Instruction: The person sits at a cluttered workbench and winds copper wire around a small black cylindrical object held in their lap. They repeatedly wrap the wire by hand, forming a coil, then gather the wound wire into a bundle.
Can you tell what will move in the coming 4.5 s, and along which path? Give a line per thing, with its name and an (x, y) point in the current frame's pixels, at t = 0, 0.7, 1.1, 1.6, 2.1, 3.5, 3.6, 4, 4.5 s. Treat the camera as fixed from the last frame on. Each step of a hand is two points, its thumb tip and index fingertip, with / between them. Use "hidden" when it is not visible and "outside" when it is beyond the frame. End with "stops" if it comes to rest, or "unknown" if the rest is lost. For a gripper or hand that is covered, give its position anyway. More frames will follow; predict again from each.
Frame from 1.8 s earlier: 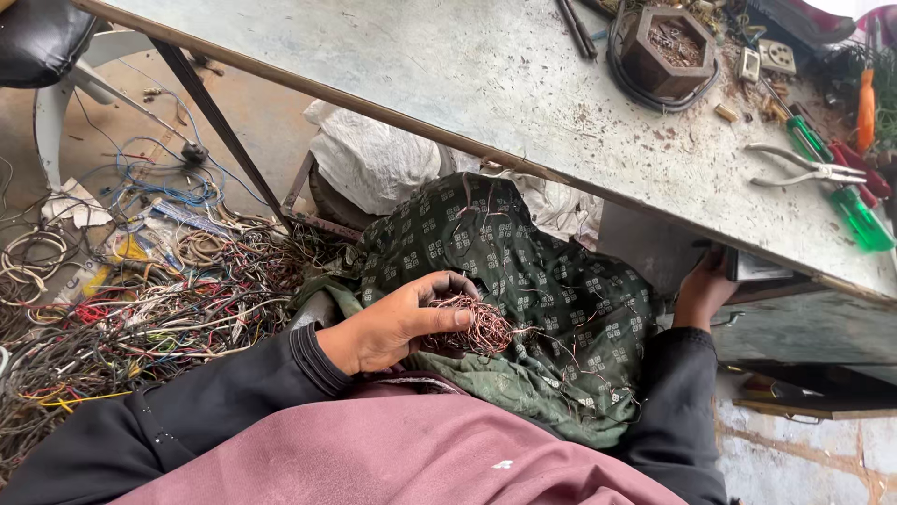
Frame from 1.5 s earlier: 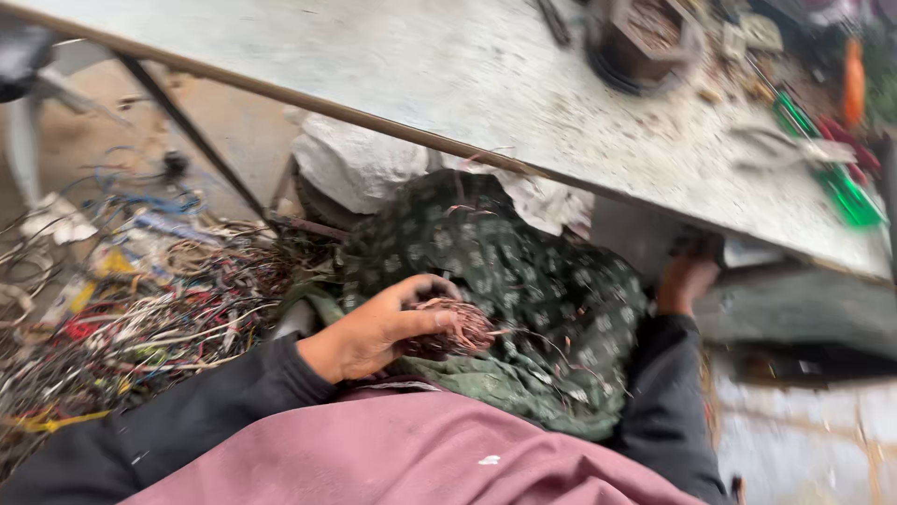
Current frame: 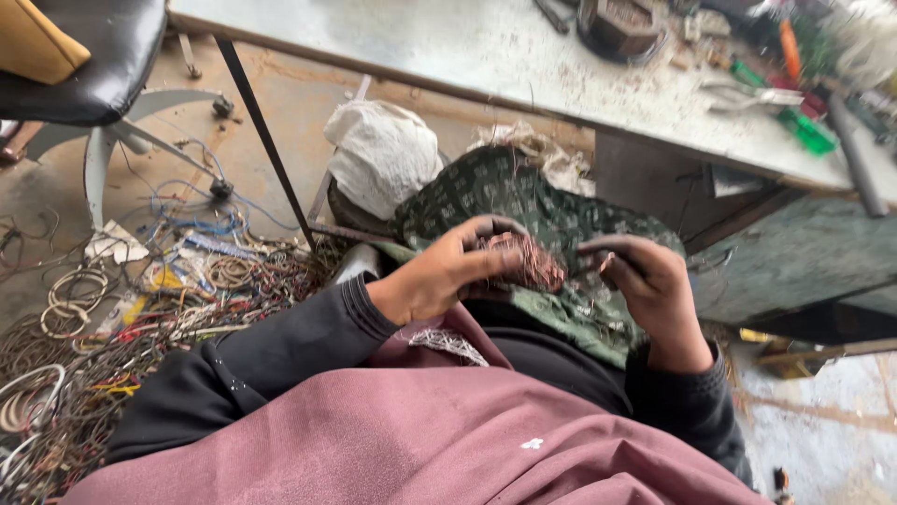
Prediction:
copper wire bundle: (521, 262) (492, 233) (493, 254) (509, 293) (516, 271) (490, 226) (495, 227) (498, 195) (548, 222)
left hand: (511, 254)/(527, 237) (472, 214)/(484, 214) (512, 268)/(495, 227) (514, 307)/(524, 281) (503, 266)/(524, 236) (468, 219)/(488, 195) (469, 225)/(488, 196) (501, 217)/(495, 180) (562, 253)/(578, 199)
right hand: (598, 260)/(586, 246) (569, 288)/(562, 273) (533, 303)/(528, 288) (533, 293)/(541, 281) (536, 282)/(534, 249) (527, 285)/(525, 274) (521, 291)/(518, 277) (553, 290)/(542, 276) (546, 281)/(543, 255)

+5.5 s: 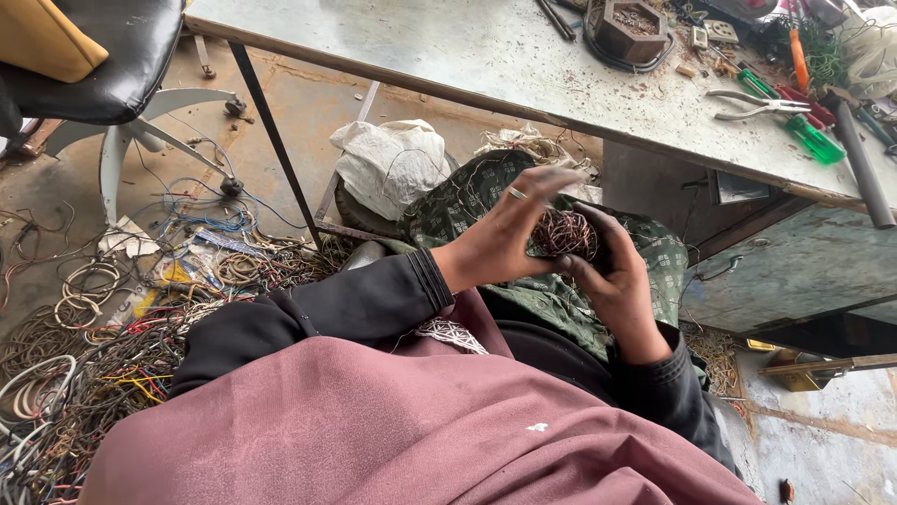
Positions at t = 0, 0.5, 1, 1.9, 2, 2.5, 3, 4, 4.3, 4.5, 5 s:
copper wire bundle: (563, 234) (582, 223) (566, 238) (546, 283) (554, 292) (577, 265) (550, 250) (539, 242) (530, 205) (508, 142) (573, 260)
black ring-shaped stator core: hidden (531, 255) (523, 261) (509, 270) (508, 271) (500, 269) (493, 264) stops
left hand: (569, 272)/(579, 178) (532, 276)/(545, 243) (502, 257)/(526, 251) (517, 263)/(540, 266) (521, 259)/(536, 265) (522, 251)/(534, 250) (531, 230)/(538, 219) (513, 255)/(554, 211) (532, 226)/(542, 172) (502, 166)/(501, 117) (557, 271)/(575, 199)
right hand: (564, 259)/(583, 209) (573, 238)/(604, 201) (553, 260)/(577, 212) (548, 314)/(547, 258) (561, 324)/(552, 266) (578, 286)/(575, 238) (540, 271)/(552, 227) (532, 266)/(542, 228) (537, 270)/(544, 218) (561, 287)/(562, 248) (547, 286)/(569, 233)

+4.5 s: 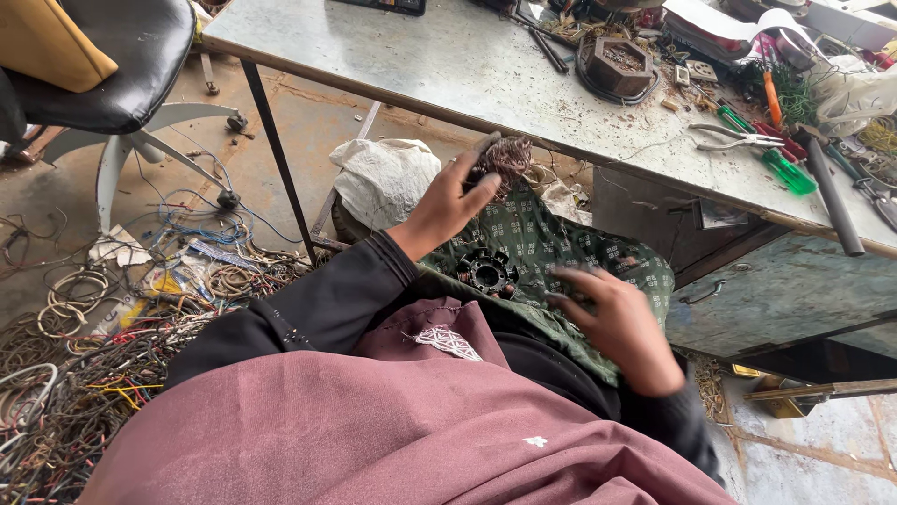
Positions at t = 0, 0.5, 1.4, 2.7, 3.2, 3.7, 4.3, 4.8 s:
copper wire bundle: (505, 161) (565, 273) (518, 188) (526, 224) (509, 269) (562, 267) (537, 256) (428, 82)
left hand: (499, 183)/(498, 139) (550, 282)/(568, 216) (514, 209)/(517, 170) (524, 253)/(540, 209) (498, 282)/(537, 247) (536, 254)/(564, 252) (537, 297)/(554, 225) (444, 115)/(439, 70)
right hand: (553, 301)/(554, 264) (540, 298)/(562, 247) (558, 290)/(548, 264) (524, 289)/(532, 253) (537, 284)/(549, 266) (578, 277)/(581, 243) (540, 292)/(564, 230) (498, 333)/(482, 292)

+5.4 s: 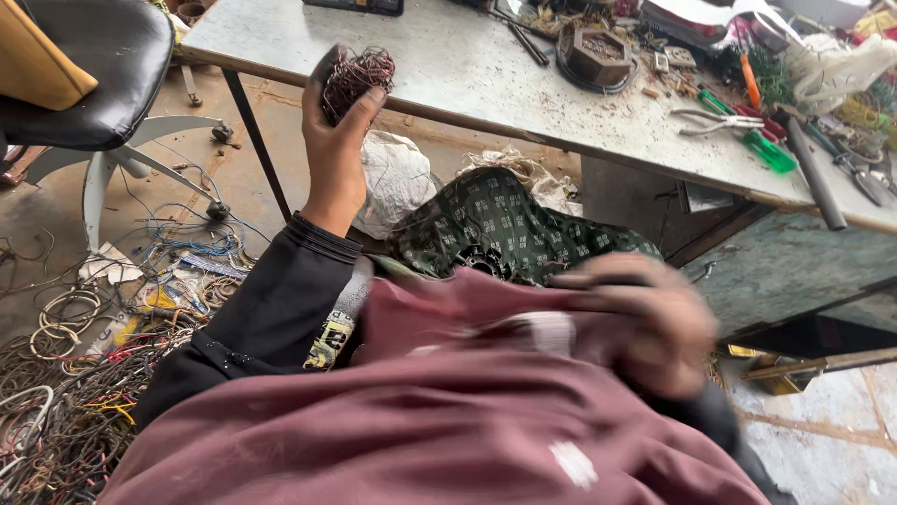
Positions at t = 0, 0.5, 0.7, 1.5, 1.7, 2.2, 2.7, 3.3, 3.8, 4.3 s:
copper wire bundle: (357, 84) (366, 90) (510, 156) (541, 192) (501, 158) (522, 192) (515, 228) (494, 143) (512, 178) (556, 259)
left hand: (375, 99)/(344, 55) (382, 101)/(359, 64) (515, 177)/(515, 128) (540, 218)/(549, 160) (503, 179)/(506, 122) (524, 226)/(541, 167) (500, 243)/(539, 203) (497, 165)/(498, 114) (521, 209)/(519, 151) (555, 295)/(582, 232)
right hand: (631, 346)/(597, 306) (771, 373)/(736, 317) (629, 299)/(653, 214) (522, 292)/(517, 267) (555, 263)/(541, 237) (546, 281)/(529, 260) (592, 263)/(573, 245) (547, 254)/(546, 224) (513, 319)/(540, 219) (540, 309)/(604, 222)

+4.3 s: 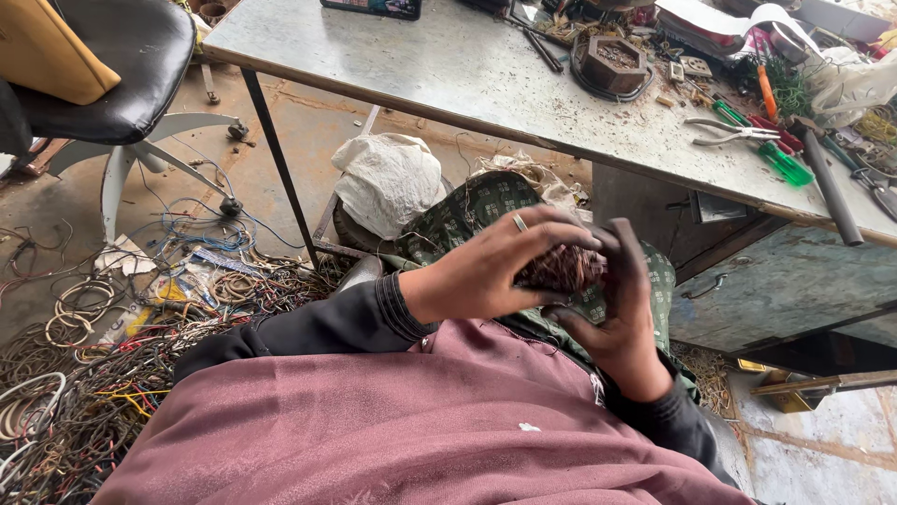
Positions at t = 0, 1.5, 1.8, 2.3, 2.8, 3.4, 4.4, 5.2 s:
copper wire bundle: (563, 265) (565, 260) (518, 202) (388, 76) (390, 104) (442, 285) (484, 173) (498, 178)
left hand: (561, 301)/(590, 239) (563, 299)/(581, 220) (521, 235)/(535, 172) (379, 90)/(382, 77) (417, 124)/(386, 72) (412, 310)/(479, 273) (500, 198)/(486, 142) (484, 185)/(486, 155)
right hand: (546, 314)/(613, 229) (582, 295)/(634, 262) (621, 283)/(626, 276) (564, 301)/(559, 276) (574, 295)/(570, 275) (625, 220)/(623, 209) (514, 313)/(500, 292) (525, 298)/(515, 280)

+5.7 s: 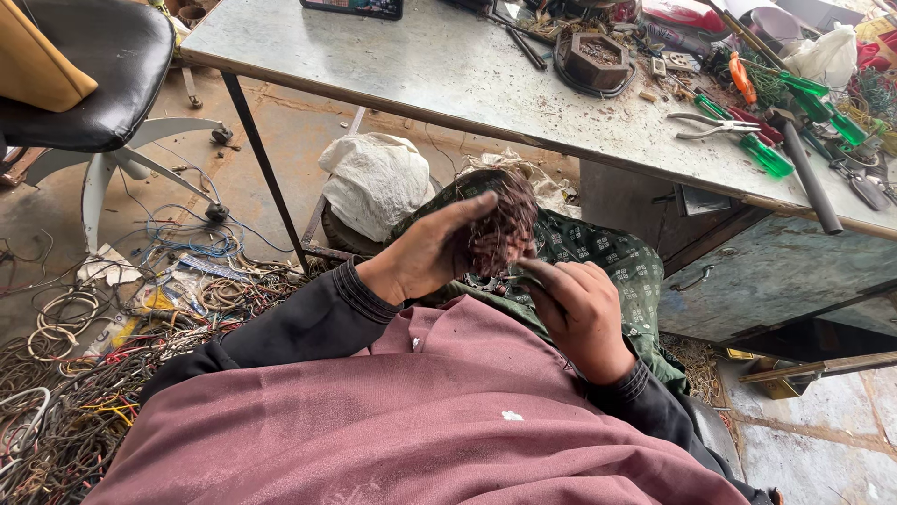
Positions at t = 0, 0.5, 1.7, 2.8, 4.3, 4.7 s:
copper wire bundle: (499, 224) (502, 249) (505, 244) (505, 275) (515, 263) (511, 271)
left hand: (485, 192)/(520, 210) (507, 241)/(515, 248) (506, 285)/(517, 217) (478, 285)/(517, 266) (513, 273)/(536, 244) (520, 289)/(538, 255)
right hand: (525, 285)/(527, 262) (523, 294)/(547, 239) (534, 277)/(549, 229) (536, 281)/(526, 247) (525, 296)/(544, 240) (532, 306)/(531, 258)

